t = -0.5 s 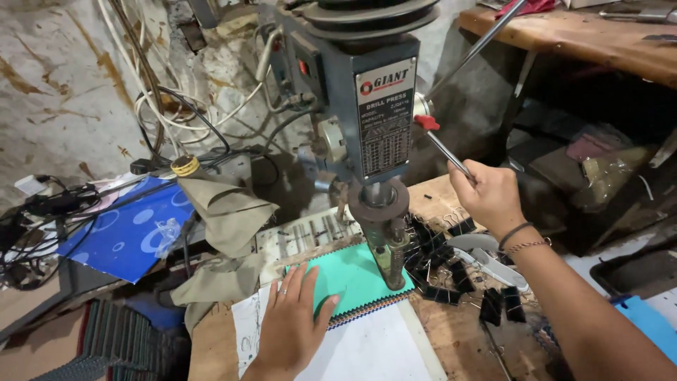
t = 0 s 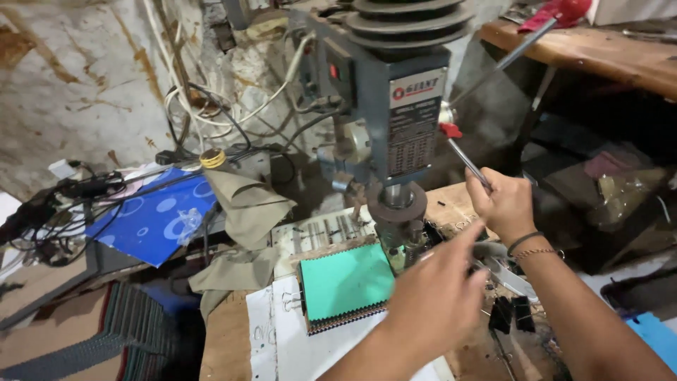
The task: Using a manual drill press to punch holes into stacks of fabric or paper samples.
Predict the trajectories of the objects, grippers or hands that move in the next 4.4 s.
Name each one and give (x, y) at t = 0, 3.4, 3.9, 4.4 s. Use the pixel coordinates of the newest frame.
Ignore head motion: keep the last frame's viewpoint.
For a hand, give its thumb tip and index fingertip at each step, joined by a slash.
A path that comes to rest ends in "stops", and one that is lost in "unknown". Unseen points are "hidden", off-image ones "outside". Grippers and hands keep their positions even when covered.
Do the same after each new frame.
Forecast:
left hand: (479, 271)/(476, 222) (342, 292)/(313, 261) stops

